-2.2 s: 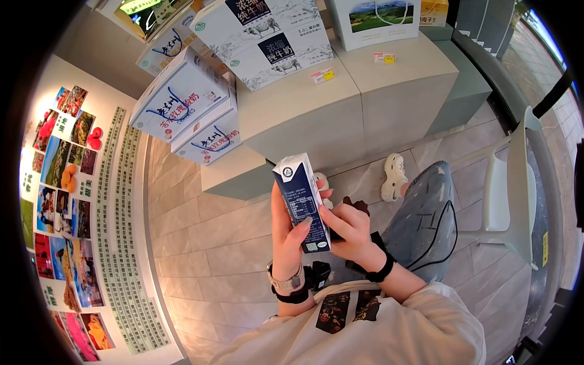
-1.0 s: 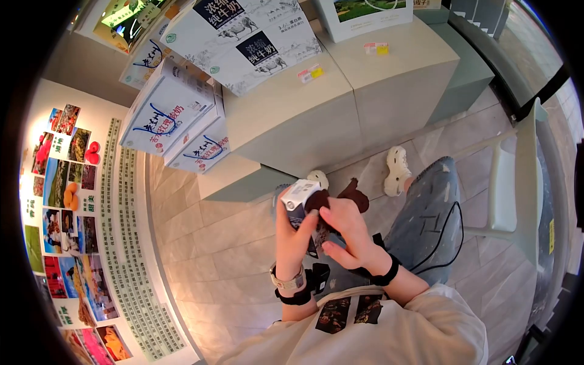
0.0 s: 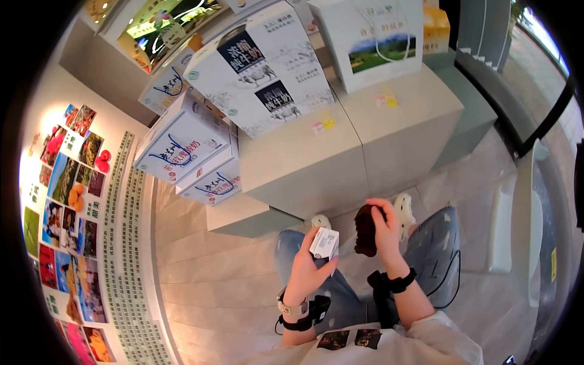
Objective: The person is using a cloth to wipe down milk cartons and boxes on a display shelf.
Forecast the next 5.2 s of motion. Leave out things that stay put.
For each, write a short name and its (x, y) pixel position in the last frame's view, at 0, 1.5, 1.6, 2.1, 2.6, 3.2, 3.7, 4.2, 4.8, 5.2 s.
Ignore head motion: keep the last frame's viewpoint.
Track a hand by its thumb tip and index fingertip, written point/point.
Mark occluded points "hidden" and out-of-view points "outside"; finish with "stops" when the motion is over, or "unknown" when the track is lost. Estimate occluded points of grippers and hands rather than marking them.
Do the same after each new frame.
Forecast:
small white and navy milk carton: (324, 246) (278, 139) stops
dark brown cloth: (367, 230) (367, 139) (368, 139) (370, 140) (376, 144) (524, 245) (523, 277) (516, 270) (514, 263) (517, 261)
left hand: (335, 258)/(321, 229) (276, 140)/(275, 120) (275, 139)/(275, 120) (227, 33)/(227, 20) (221, 31)/(220, 29) (223, 29)/(222, 27) (234, 48)/(231, 38) (224, 62)/(208, 48) (231, 45)/(221, 40) (233, 49)/(220, 40)
right hand: (374, 208)/(369, 203) (368, 142)/(366, 125) (368, 143)/(365, 126) (384, 146)/(365, 126) (371, 148)/(367, 129) (522, 251)/(526, 243) (534, 251)/(536, 247) (527, 237)/(529, 231) stops

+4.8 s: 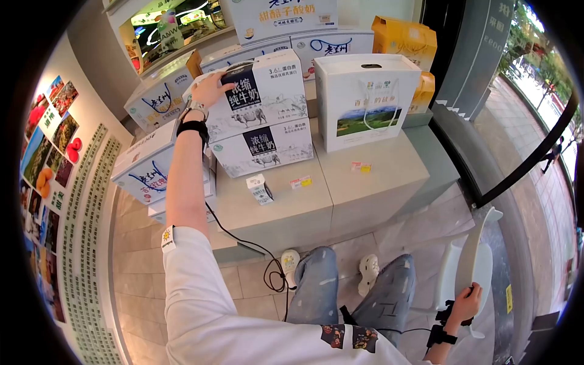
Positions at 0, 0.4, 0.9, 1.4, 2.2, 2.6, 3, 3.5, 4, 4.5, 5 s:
dark brown cloth: (459, 308) (461, 307) (462, 313) (463, 313) (261, 58) (271, 96) (270, 97) (291, 91) (202, 117) (220, 112) (287, 107)
white rose yogurt box with red lettering and blue handle: (148, 167) (148, 167) (148, 167) (148, 167) (148, 167) (148, 167) (148, 167) (148, 167) (148, 167) (148, 167) (150, 189)
left hand: (234, 85)/(224, 74) (235, 91)/(224, 75) (238, 100)/(218, 80) (239, 115)/(215, 86) (241, 119)/(215, 87) (220, 113)/(201, 94) (177, 151)/(162, 141) (176, 152)/(162, 140) (177, 153)/(162, 140) (176, 151)/(163, 142) (158, 183)/(141, 196)
right hand: (471, 291)/(474, 285) (473, 289)/(476, 284) (472, 289)/(475, 285) (474, 298)/(479, 290) (253, 2)/outside (254, 71)/(261, 58) (256, 68)/(261, 58) (282, 56)/(285, 53) (176, 105)/(179, 94) (212, 96)/(202, 84) (299, 72)/(285, 50)

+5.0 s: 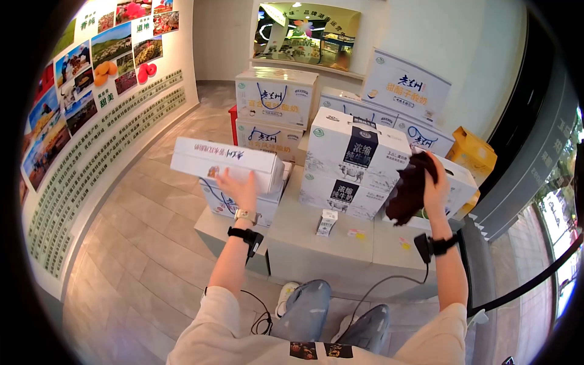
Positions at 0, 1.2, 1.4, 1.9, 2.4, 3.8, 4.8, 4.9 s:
dark brown cloth: (410, 188) (280, 248) (268, 244) (306, 286) outside (211, 255) (249, 267) (231, 253)
white rose yogurt box with red lettering and blue handle: (226, 166) (226, 201) (227, 198) (237, 195) (305, 224) (265, 245) stops
left hand: (252, 171)/(227, 170) (203, 225)/(217, 215) (204, 222)/(218, 212) (212, 244)/(225, 237) (214, 244)/(235, 246) (219, 219)/(225, 201) (230, 214)/(234, 219) (229, 213)/(235, 220)
right hand: (427, 171)/(428, 153) (274, 225)/(279, 227) (258, 226)/(270, 217) (295, 274)/(308, 249) outside/(313, 363) (198, 261)/(209, 253) (237, 268)/(247, 262) (220, 260)/(228, 252)

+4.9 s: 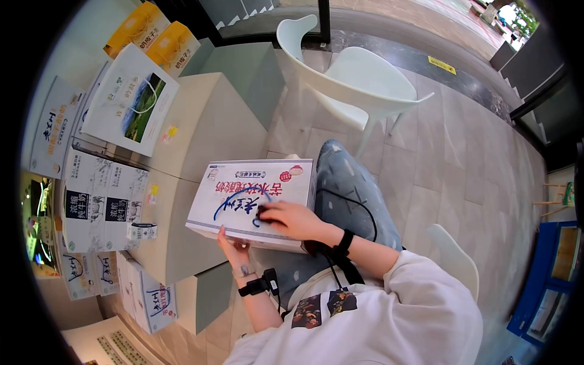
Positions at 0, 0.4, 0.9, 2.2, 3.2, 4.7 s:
dark brown cloth: (265, 214) (274, 186) (294, 191) (260, 211) (264, 197) (332, 150)
white rose yogurt box with red lettering and blue handle: (253, 201) (236, 197) (210, 207) (234, 189) (238, 188) (268, 190)
left hand: (220, 228)/(227, 225) (211, 240)/(202, 227) (192, 275)/(177, 255) (236, 252)/(187, 227) (242, 246)/(190, 216) (269, 260)/(213, 218)
right hand: (274, 226)/(264, 216) (285, 200)/(275, 187) (296, 190)/(286, 177) (242, 227)/(223, 212) (251, 215)/(235, 196) (330, 163)/(326, 139)

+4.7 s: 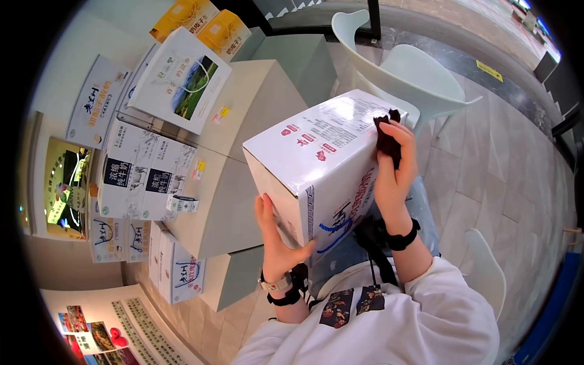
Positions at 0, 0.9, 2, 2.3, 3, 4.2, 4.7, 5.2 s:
dark brown cloth: (389, 139) (399, 163) (418, 135) (387, 144) (287, 202) (332, 194) (346, 180) (308, 179)
white rose yogurt box with red lettering and blue handle: (321, 173) (351, 176) (319, 169) (256, 204) (274, 228) (274, 228) (259, 195) (254, 181)
left hand: (313, 242)/(264, 195) (341, 244)/(308, 193) (302, 242)/(261, 199) (210, 248)/(219, 229) (225, 251)/(235, 228) (236, 261)/(233, 236) (251, 283)/(237, 251) (261, 246)/(204, 221)
right hand: (386, 152)/(383, 127) (414, 167)/(394, 148) (417, 111)/(403, 95) (394, 125)/(387, 110) (296, 209)/(285, 174) (322, 184)/(320, 186) (339, 155)/(331, 169) (305, 194)/(312, 165)

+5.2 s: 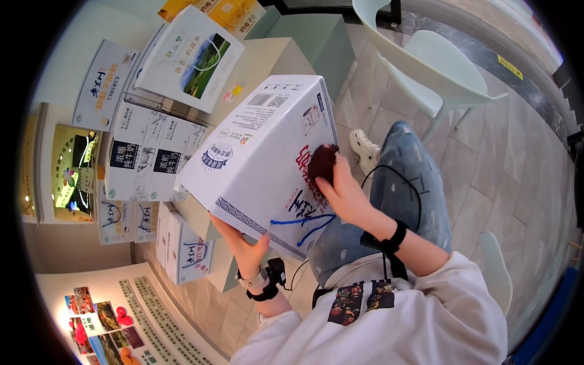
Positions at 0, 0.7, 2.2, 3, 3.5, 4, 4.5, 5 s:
dark brown cloth: (323, 164) (286, 214) (312, 204) (321, 201) (317, 206) (317, 206) (310, 209) (314, 200)
white rose yogurt box with red lettering and blue handle: (265, 164) (255, 169) (244, 177) (201, 191) (141, 305) (138, 263) (142, 252) (141, 251)
left hand: (270, 233)/(210, 206) (263, 231)/(212, 208) (263, 223)/(210, 209) (210, 278)/(162, 247) (161, 327)/(130, 331) (142, 277)/(119, 254) (135, 259)/(123, 242) (129, 257)/(124, 246)
right hand: (319, 180)/(327, 149) (290, 230)/(277, 191) (313, 212)/(308, 183) (324, 204)/(316, 185) (318, 209)/(311, 192) (319, 209)/(314, 193) (313, 214)/(307, 197) (317, 205)/(312, 189)

